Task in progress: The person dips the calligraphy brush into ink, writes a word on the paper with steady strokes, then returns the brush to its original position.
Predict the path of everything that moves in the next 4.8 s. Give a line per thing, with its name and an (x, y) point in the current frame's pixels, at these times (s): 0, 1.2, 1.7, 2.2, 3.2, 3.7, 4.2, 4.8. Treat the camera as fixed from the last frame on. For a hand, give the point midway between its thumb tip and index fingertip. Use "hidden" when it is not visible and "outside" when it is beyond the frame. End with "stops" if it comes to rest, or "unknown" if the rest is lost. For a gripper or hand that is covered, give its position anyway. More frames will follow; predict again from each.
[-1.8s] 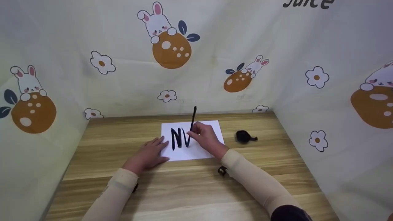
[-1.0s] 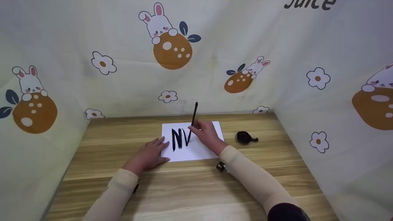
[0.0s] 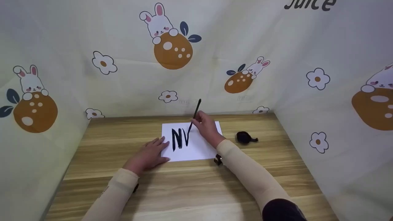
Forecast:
dark calligraphy brush: (195, 116) (201, 112) (201, 114) (201, 115) (199, 117) (199, 119) (199, 121) (199, 123)
right hand: (190, 121) (194, 117) (195, 118) (195, 119) (194, 123) (194, 125) (194, 127) (194, 130)

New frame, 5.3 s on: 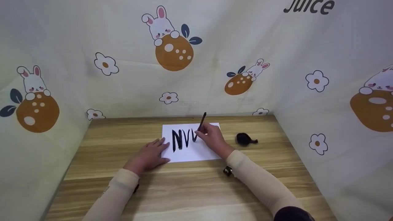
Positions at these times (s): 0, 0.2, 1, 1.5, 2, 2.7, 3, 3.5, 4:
dark calligraphy brush: (200, 126) (200, 128) (202, 129) (205, 126) (207, 122) (205, 123) (205, 123) (205, 124) (205, 126)
right hand: (194, 133) (194, 134) (196, 137) (198, 133) (200, 128) (198, 128) (198, 128) (198, 130) (198, 132)

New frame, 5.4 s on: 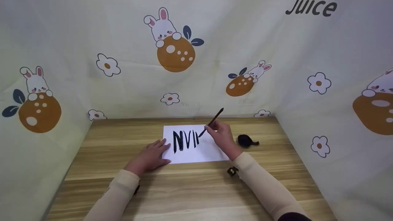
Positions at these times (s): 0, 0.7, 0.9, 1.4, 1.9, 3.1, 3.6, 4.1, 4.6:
dark calligraphy brush: (211, 122) (210, 120) (210, 120) (210, 122) (212, 123) (204, 127) (206, 124) (211, 122) (217, 119)
right hand: (203, 129) (203, 125) (203, 125) (204, 127) (205, 129) (199, 134) (200, 133) (204, 129) (210, 124)

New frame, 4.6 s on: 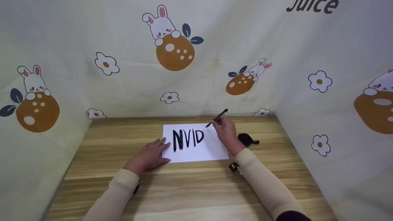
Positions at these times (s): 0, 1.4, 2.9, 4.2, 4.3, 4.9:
dark calligraphy brush: (217, 118) (215, 121) (216, 129) (222, 127) stops
right hand: (210, 123) (209, 127) (209, 135) (214, 133) (216, 131) (214, 129)

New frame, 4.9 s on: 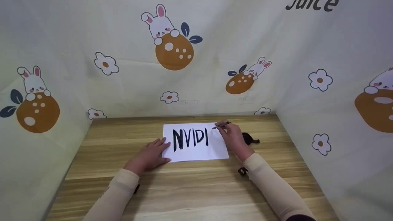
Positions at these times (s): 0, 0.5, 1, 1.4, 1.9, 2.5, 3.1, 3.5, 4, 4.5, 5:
dark calligraphy brush: (221, 125) (221, 126) (220, 129) (219, 131) (219, 132) (224, 123) (224, 123) (224, 123) (226, 125) (228, 128) (229, 128)
right hand: (214, 128) (213, 130) (213, 134) (211, 137) (211, 139) (216, 128) (216, 127) (217, 127) (218, 130) (220, 134) (222, 135)

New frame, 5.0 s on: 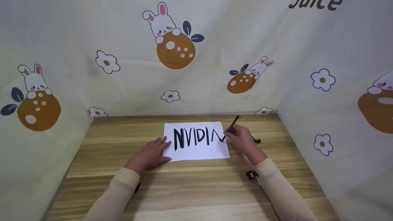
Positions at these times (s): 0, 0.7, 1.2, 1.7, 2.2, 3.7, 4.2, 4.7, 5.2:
dark calligraphy brush: (230, 128) (234, 121) (230, 122) (228, 123) (229, 122) (238, 120) (238, 119) (248, 128) (257, 128)
right hand: (223, 135) (225, 128) (221, 127) (221, 128) (222, 128) (230, 125) (232, 126) (244, 132) (253, 131)

